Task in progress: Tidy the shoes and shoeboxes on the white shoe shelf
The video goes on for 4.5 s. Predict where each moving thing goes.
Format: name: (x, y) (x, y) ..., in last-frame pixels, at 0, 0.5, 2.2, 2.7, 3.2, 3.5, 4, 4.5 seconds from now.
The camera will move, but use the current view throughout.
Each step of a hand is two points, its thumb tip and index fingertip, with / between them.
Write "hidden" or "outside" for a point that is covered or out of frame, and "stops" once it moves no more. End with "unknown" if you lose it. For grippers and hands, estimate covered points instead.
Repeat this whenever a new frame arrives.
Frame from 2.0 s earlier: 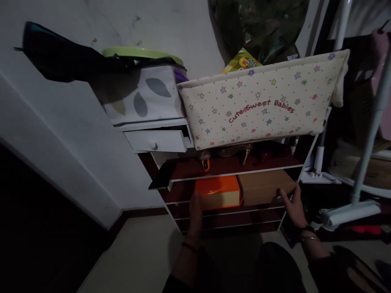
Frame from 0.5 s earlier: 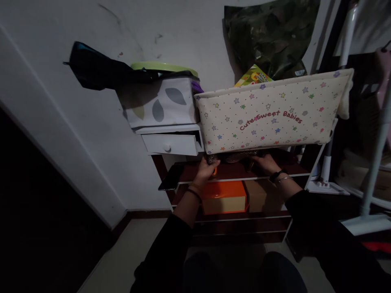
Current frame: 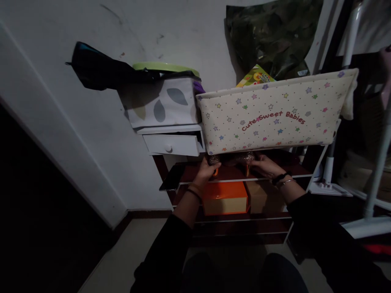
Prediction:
glittery high-heeled shoe: (248, 161) (238, 163) (231, 162) stops
dark red high-heeled shoe: hidden hidden (269, 158) (267, 155) (252, 156) (253, 159) (252, 159) (254, 162)
dark red high-heeled shoe: (283, 160) (283, 160) hidden (289, 161) (282, 153) (268, 158) (267, 159) (273, 161)
left hand: (221, 163)/(213, 155) (221, 163)/(212, 155) (280, 167)/(271, 154) (271, 169)/(273, 156) (256, 161)/(247, 152) (255, 162)/(245, 149) (253, 167)/(244, 156) (256, 173)/(242, 157)
right hand: (245, 163)/(244, 152) (232, 161)/(235, 152) unknown

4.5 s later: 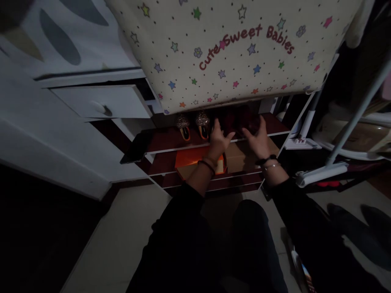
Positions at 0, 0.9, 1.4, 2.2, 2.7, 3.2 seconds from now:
glittery high-heeled shoe: (183, 125) (183, 125) (183, 125) (183, 125) (181, 127) (171, 137)
left hand: (232, 136)/(217, 119) (211, 282)/(168, 201) (209, 292)/(180, 212) (193, 212)/(197, 206) (185, 130)/(184, 118) (175, 144)/(162, 130)
right hand: (243, 130)/(258, 117) (254, 259)/(270, 188) (259, 259)/(270, 194) (258, 126)/(259, 109) (243, 123)/(239, 110) (252, 142)/(253, 127)

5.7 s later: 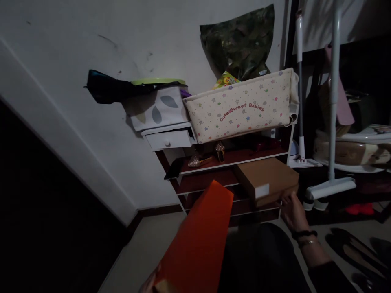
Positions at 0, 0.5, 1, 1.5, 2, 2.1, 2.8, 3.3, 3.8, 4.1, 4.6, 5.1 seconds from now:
orange shoebox: hidden (200, 209) (204, 180) (201, 183) stops

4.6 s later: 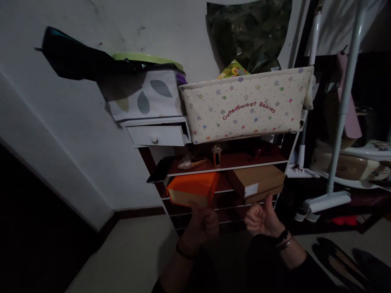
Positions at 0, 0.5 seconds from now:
left hand: (191, 201)/(205, 222) (202, 221)/(197, 223)
right hand: (269, 195)/(260, 221) (275, 199)/(271, 192)

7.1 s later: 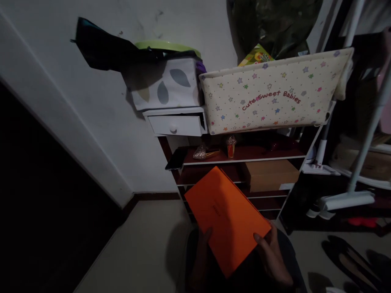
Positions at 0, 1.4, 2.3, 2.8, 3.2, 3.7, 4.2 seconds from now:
orange shoebox: (227, 218) (226, 175) stops
glittery high-heeled shoe: (202, 152) (202, 152) (202, 152) (202, 152) (202, 152) (207, 143) (208, 143)
left hand: (209, 230)/(218, 222) (208, 175)/(208, 173) (208, 173)/(206, 172) (204, 160)/(191, 154) (205, 155)/(199, 155) (214, 142)/(208, 139) (217, 141)/(209, 139)
right hand: (256, 232)/(264, 219) (287, 168)/(285, 169) (291, 167)/(296, 165) (260, 152)/(265, 146) (224, 140)/(225, 141) (226, 141)/(226, 143) (226, 144)/(227, 141)

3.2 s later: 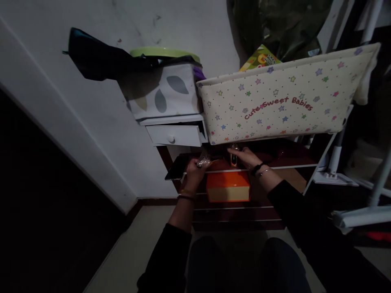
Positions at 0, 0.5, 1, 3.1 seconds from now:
glittery high-heeled shoe: (203, 161) (209, 151) (210, 151) (214, 154)
glittery high-heeled shoe: (235, 155) (235, 154) (236, 152) (226, 153)
dark red high-heeled shoe: (285, 153) (285, 153) (285, 153) (300, 150)
left hand: (207, 164)/(200, 165) (217, 150)/(210, 147) (219, 150)/(211, 147) (281, 159)/(282, 149)
right hand: (227, 149)/(228, 149) (229, 149)/(229, 150) (229, 154)/(231, 149) (293, 147)/(297, 148)

